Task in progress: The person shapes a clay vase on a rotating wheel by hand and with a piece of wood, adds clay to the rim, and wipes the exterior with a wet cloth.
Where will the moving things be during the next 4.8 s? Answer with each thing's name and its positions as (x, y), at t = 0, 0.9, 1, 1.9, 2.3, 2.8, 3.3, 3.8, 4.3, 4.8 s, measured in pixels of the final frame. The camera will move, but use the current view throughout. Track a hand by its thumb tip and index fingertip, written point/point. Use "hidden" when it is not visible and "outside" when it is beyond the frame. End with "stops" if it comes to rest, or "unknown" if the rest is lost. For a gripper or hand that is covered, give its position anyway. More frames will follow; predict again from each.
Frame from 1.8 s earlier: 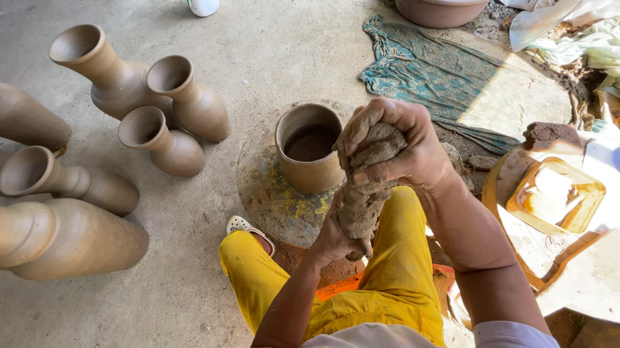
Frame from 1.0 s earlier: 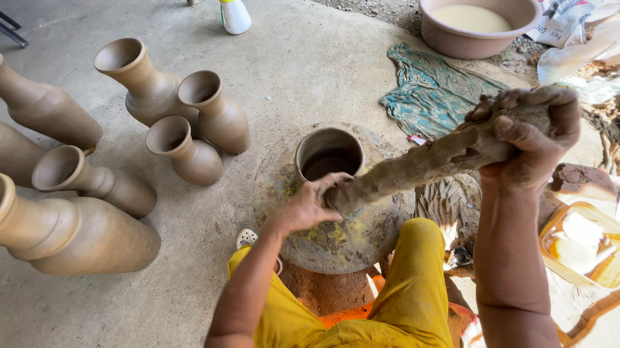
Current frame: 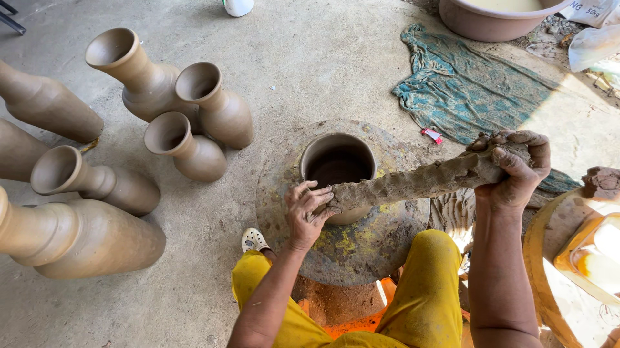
thick clay coil: (426, 180) (418, 175) (418, 172) (415, 142) (414, 134) (408, 123) (409, 119) (395, 135) (405, 150) (406, 155)
left hand: (338, 211)/(330, 196) (325, 227)/(322, 158) (327, 224)/(331, 155) (351, 221)/(351, 150) (358, 207)/(356, 151) (367, 204)/(355, 149) (374, 197)/(356, 137) (288, 223)/(265, 216) (291, 179)/(264, 167) (347, 218)/(363, 152)
right hand: (497, 154)/(515, 142) (483, 138)/(504, 123) (479, 134)/(497, 119) (455, 94)/(469, 78) (447, 81)/(462, 68) (436, 73)/(447, 60) (434, 71)/(447, 57) (442, 74)/(455, 63) (446, 100)/(461, 90) (432, 113)/(448, 102)

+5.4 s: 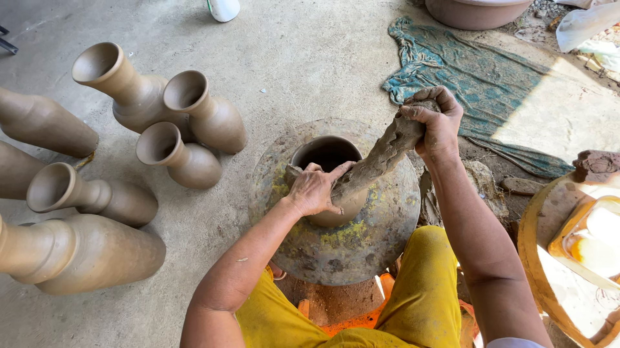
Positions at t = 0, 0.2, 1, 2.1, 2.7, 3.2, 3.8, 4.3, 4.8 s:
thick clay coil: (387, 152) (386, 153) (384, 151) (381, 142) (368, 156) (373, 164) (379, 159) (376, 162) (372, 164)
left hand: (339, 217)/(351, 158) (340, 219)/(345, 147) (351, 214)/(345, 148) (368, 198)/(348, 132) (273, 227)/(247, 226) (278, 178)/(248, 170) (346, 218)/(351, 156) (343, 216)/(351, 152) (346, 214)/(351, 150)
right hand: (406, 108)/(420, 99) (404, 109)/(417, 100) (404, 107)/(415, 98) (393, 98)/(404, 90) (395, 97)/(409, 93) (396, 119)/(409, 113) (388, 132)/(399, 124) (386, 137)/(395, 126) (386, 137)/(393, 130)

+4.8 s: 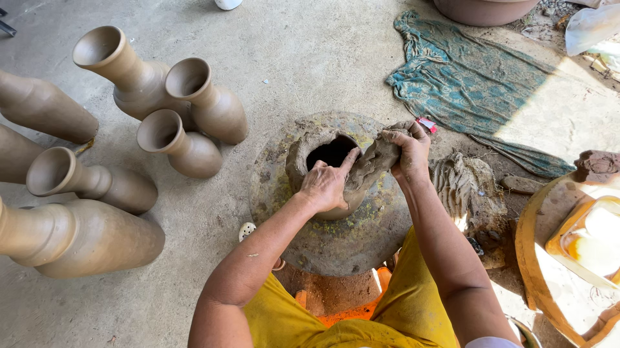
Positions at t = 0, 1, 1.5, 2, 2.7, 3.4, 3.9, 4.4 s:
thick clay coil: (374, 159) (374, 155) (370, 161) (374, 162) (362, 170) stops
left hand: (346, 209)/(353, 146) (367, 196)/(348, 132) (277, 207)/(251, 200) (273, 197)/(255, 193) (341, 205)/(351, 149) (338, 214)/(344, 151) (348, 215)/(347, 144) (345, 213)/(343, 145)
right hand: (389, 133)/(396, 126) (385, 129)/(391, 121) (387, 125)/(393, 119) (399, 134)/(392, 132) (369, 147)/(376, 149) (411, 137)/(394, 135) (380, 177)/(400, 166) (378, 189)/(400, 181)

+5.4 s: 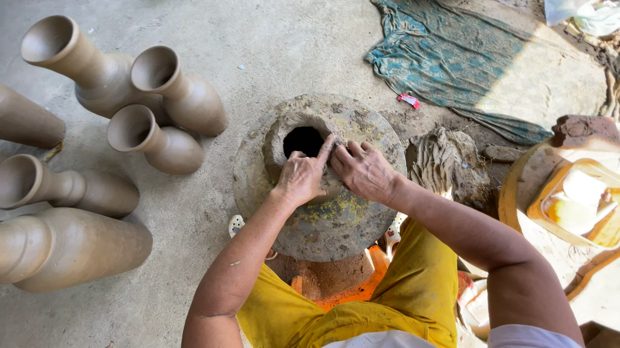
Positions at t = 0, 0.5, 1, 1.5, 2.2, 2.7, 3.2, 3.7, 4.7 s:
thick clay coil: (341, 155) (419, 125) hidden hidden hidden hidden hidden hidden hidden
left hand: (323, 192)/(327, 133) (322, 193)/(329, 135) (319, 198)/(328, 135) (324, 198)/(324, 138) (333, 206)/(327, 134) (327, 203)/(321, 139) (318, 184)/(326, 131) (335, 190)/(326, 127) (341, 189)/(323, 128)
right hand: (344, 172)/(340, 156) (407, 142)/(416, 116) (447, 159)/(463, 136) (357, 165)/(372, 144) (357, 174)/(374, 156) (350, 189)/(371, 174) (370, 158)/(392, 144) (367, 171)/(390, 159) (376, 163)/(404, 148)

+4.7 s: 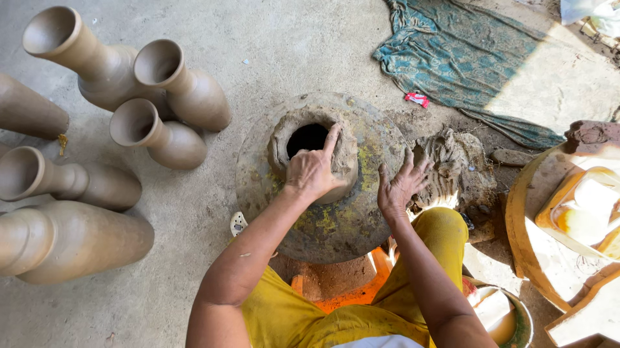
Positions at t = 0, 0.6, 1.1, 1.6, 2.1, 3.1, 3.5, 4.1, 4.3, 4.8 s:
left hand: (346, 189)/(329, 127) (285, 131)/(259, 91) (281, 135)/(274, 113) (338, 173)/(322, 140) (346, 160)/(323, 151) (328, 188)/(308, 169) (317, 186)/(309, 153) (335, 180)/(318, 167) (343, 171)/(324, 165) (354, 163)/(327, 156)
right hand: (382, 163)/(411, 149) (364, 133)/(372, 109) (345, 132)/(350, 111) (362, 118)/(351, 112) (355, 163)/(359, 162) (357, 207)/(375, 190) (368, 162)/(373, 164) (367, 147)/(362, 146) (360, 164)/(361, 156) (322, 239)/(317, 229)

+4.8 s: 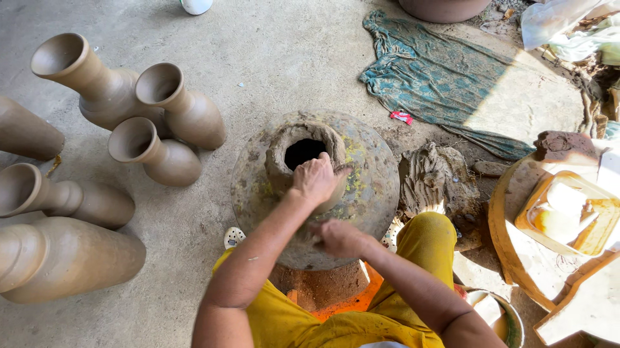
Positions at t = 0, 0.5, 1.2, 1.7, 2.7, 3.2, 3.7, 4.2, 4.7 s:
unfinished wide clay vase: (306, 166) (316, 166) (314, 164) (314, 164) (312, 154) stops
round pottery wheel: (316, 190) (321, 187) (321, 187) (321, 187) (321, 187) (322, 177) stops
left hand: (349, 170)/(324, 164) (331, 187)/(311, 175) (348, 174)/(325, 158) (331, 178)/(314, 169) (280, 167)/(263, 140) (280, 184)/(267, 161) (277, 159)/(260, 135) (272, 146)/(265, 123) (260, 135)/(255, 115)
right hand: (320, 242)/(315, 233) (372, 164)/(368, 155) (360, 176)/(356, 164) (358, 167)/(357, 156) (363, 215)/(348, 207) (508, 150)/(501, 139) (385, 142)/(382, 125) (338, 125)/(337, 110) (368, 113)/(364, 103)

